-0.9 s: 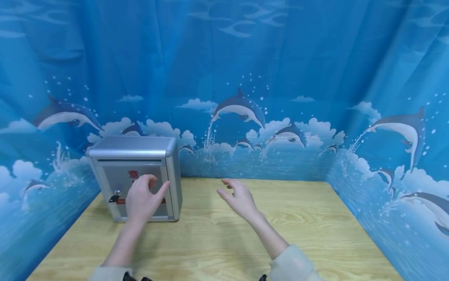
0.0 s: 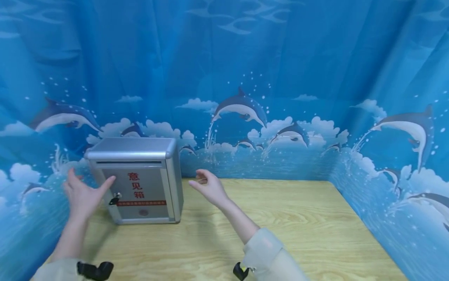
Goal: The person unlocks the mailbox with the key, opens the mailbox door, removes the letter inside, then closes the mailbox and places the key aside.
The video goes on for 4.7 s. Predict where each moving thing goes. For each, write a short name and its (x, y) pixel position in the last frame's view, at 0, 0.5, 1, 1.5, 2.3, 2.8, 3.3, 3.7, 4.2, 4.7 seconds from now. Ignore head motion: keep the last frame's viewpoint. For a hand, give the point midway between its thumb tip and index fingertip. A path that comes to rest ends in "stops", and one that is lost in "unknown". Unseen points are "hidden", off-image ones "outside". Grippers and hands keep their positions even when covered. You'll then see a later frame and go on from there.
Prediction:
silver metal mailbox: (137, 183) (137, 183) (136, 182) (136, 182) (135, 181) (137, 173) (157, 162) (177, 161) (201, 161) (216, 164)
key with black head: (114, 201) (114, 201) (114, 201) (114, 201) (114, 200) (116, 192) (134, 180) (156, 179) (179, 180) (194, 183)
left hand: (89, 172) (104, 175) (111, 179) (110, 181) (109, 181) (112, 171) (131, 160) (154, 159) (177, 159) (192, 163)
right hand: (192, 176) (179, 171) (169, 179) (170, 179) (170, 178) (174, 170) (192, 160) (208, 158) (230, 159) (244, 165)

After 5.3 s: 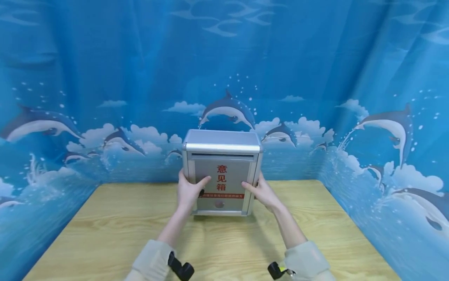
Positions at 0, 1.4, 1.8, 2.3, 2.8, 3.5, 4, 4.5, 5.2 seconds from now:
left hand: (197, 171) (204, 177) unknown
right hand: (248, 174) (250, 177) (251, 178) (254, 197) (255, 208) (234, 212) (217, 204) (205, 196) (206, 196)

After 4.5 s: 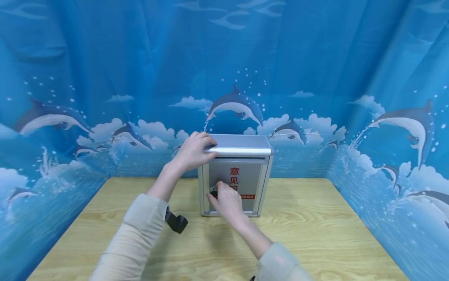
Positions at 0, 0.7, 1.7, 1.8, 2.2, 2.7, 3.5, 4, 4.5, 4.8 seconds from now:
key with black head: (214, 194) (212, 192) (215, 192) (215, 192) (215, 192) (216, 194) (223, 208) (234, 222) (245, 228) (256, 231)
right hand: (211, 193) (211, 193) (211, 190) (212, 190) (212, 191) (211, 195) (219, 210) (233, 222) (245, 228) (256, 230)

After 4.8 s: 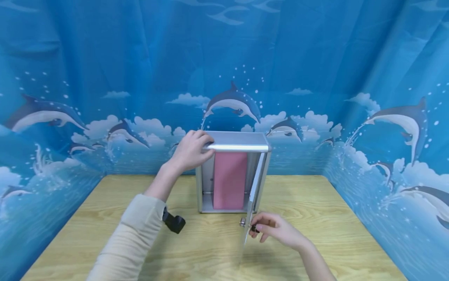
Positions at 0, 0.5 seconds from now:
key with black head: (254, 228) (276, 230)
right hand: (254, 227) (272, 225)

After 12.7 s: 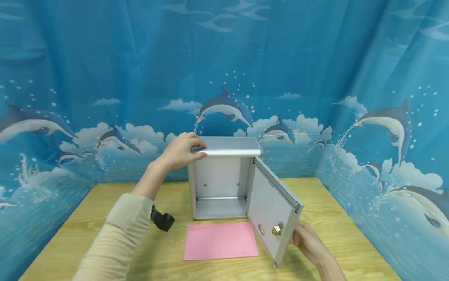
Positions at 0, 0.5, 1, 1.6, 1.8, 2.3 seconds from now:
key with black head: hidden hidden (270, 234) (253, 234) (247, 233) (235, 229)

